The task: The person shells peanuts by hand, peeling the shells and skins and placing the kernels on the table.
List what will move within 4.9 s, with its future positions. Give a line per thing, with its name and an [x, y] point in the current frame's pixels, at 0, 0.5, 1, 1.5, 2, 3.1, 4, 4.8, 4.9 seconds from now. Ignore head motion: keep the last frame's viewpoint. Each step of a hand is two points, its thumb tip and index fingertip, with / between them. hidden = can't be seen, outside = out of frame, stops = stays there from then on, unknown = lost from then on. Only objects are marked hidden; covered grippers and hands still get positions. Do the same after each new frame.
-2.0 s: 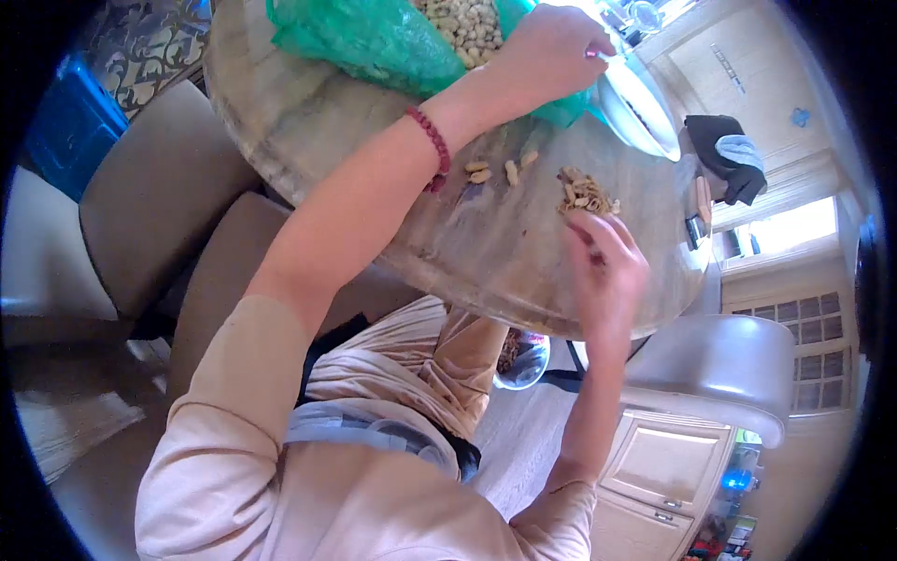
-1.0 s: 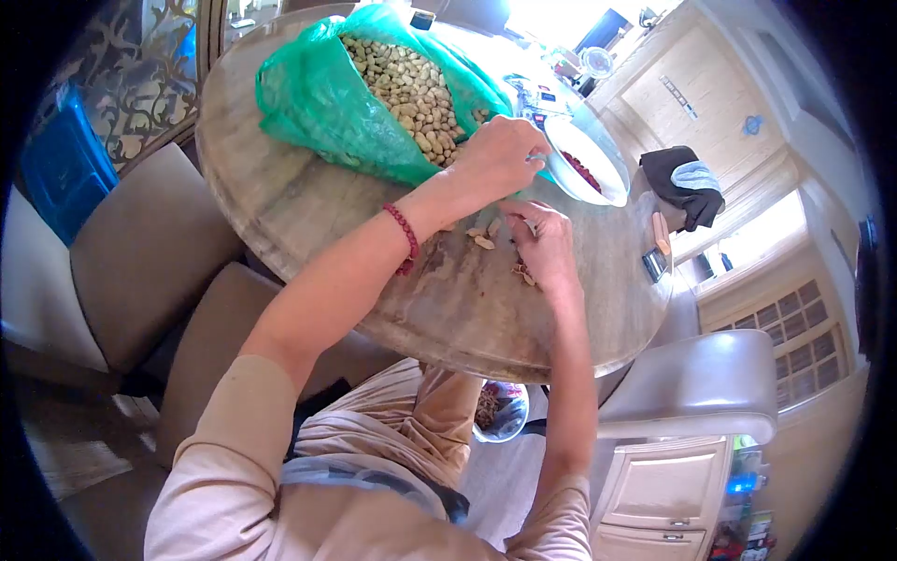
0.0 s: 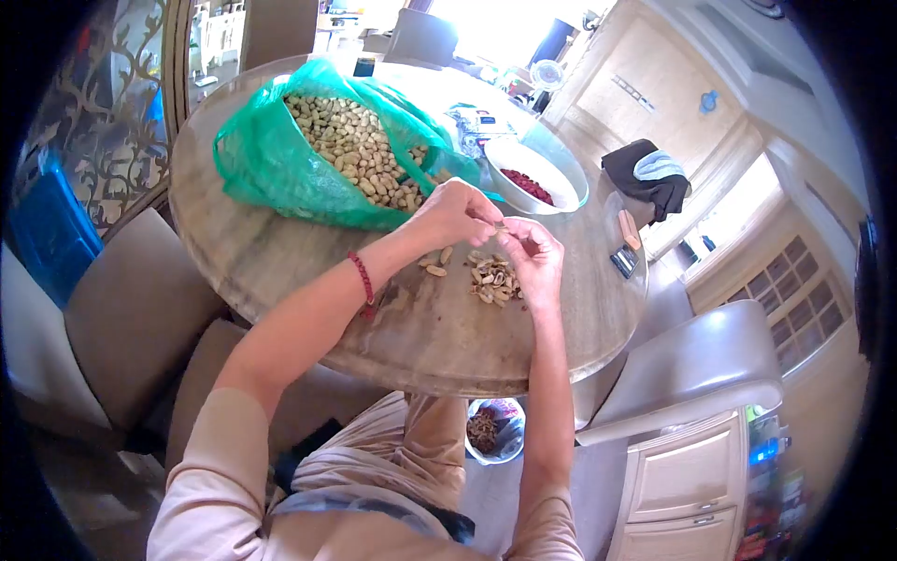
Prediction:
peanut in shell: [499, 226] [508, 227] [509, 235] [506, 228] [499, 239] [496, 238] [510, 244] [504, 239] [503, 239]
left hand: [489, 228]/[493, 219] [502, 231]/[509, 220] [505, 243]/[511, 233] [503, 228]/[504, 223] [492, 231]/[501, 231] [494, 218]/[494, 222] [500, 254]/[512, 241] [499, 243]/[497, 238] [502, 244]/[499, 239]
right hand: [501, 236]/[505, 223] [508, 236]/[510, 232] [508, 237]/[507, 247] [515, 229]/[505, 232] [503, 238]/[498, 245] [497, 243]/[504, 230] [507, 242]/[510, 251] [504, 236]/[495, 241] [505, 235]/[494, 239]

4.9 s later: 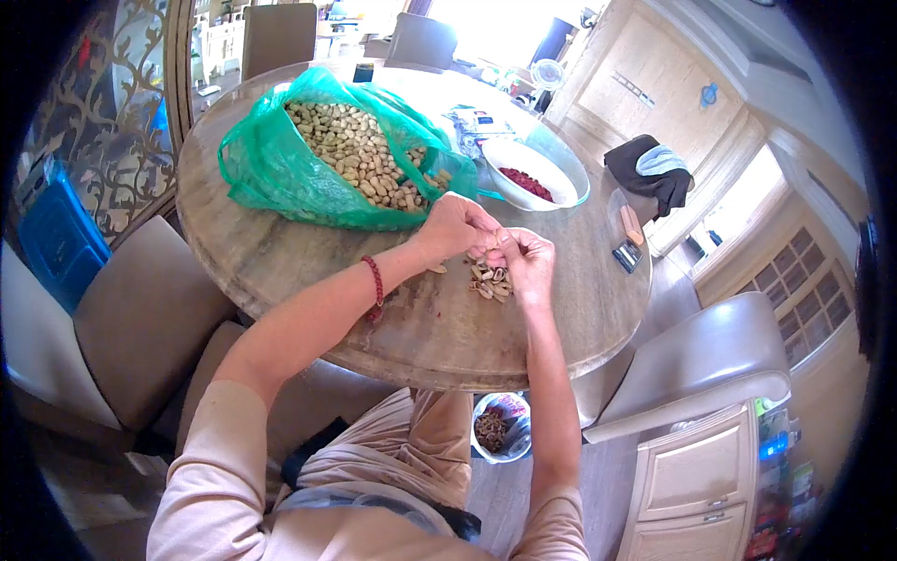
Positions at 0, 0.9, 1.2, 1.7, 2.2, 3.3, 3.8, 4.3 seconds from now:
peanut in shell: [437, 269] [437, 269] [437, 269] [437, 269] [437, 269] [437, 269] [459, 240] [483, 209]
left hand: [499, 240]/[496, 235] [491, 227]/[494, 221] [491, 231]/[494, 223] [495, 227]/[493, 228] [492, 220]/[491, 228] [485, 232]/[482, 219] [434, 270]/[438, 261] [482, 214]/[483, 209]
right hand: [502, 230]/[492, 235] [500, 232]/[494, 231] [498, 236]/[494, 232] [499, 235]/[494, 234] [501, 232]/[493, 233] [511, 323]/[516, 317] [548, 302]/[546, 295] [518, 269]/[516, 268]

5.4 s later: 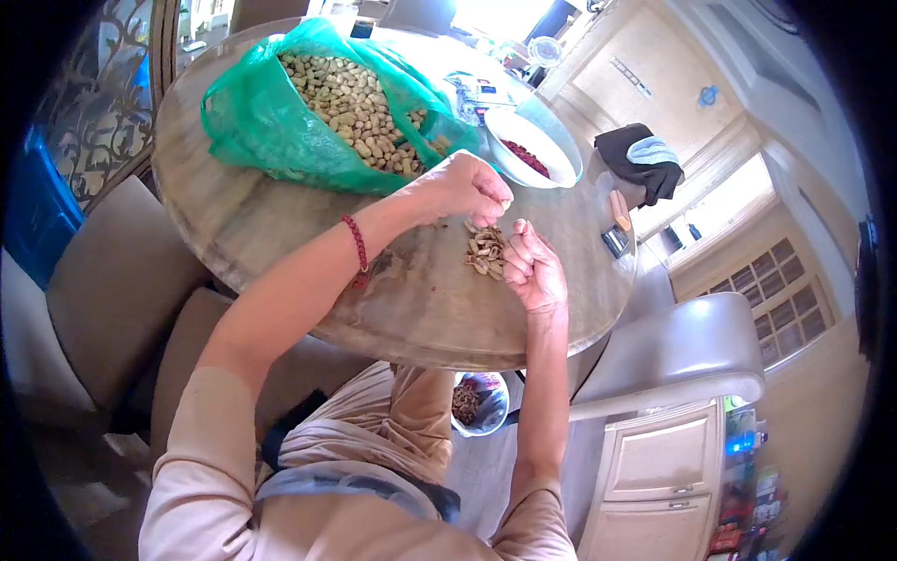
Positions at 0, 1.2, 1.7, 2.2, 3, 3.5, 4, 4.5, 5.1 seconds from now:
peanut in shell: [505, 205] [511, 228] [516, 232] [520, 223] [508, 220] [508, 219] [514, 227] [521, 221] [519, 228]
left hand: [500, 211]/[506, 203] [508, 227]/[512, 224] [508, 230]/[513, 226] [512, 232]/[521, 220] [507, 224]/[506, 218] [511, 225]/[511, 218] [512, 224]/[523, 218] stops
right hand: [529, 228]/[521, 230] [495, 233]/[508, 211] [499, 234]/[511, 212] [528, 228]/[523, 220] [516, 225]/[505, 231] [524, 224]/[510, 228] [522, 226]/[509, 223] [521, 229]/[514, 221] [514, 233]/[510, 222]

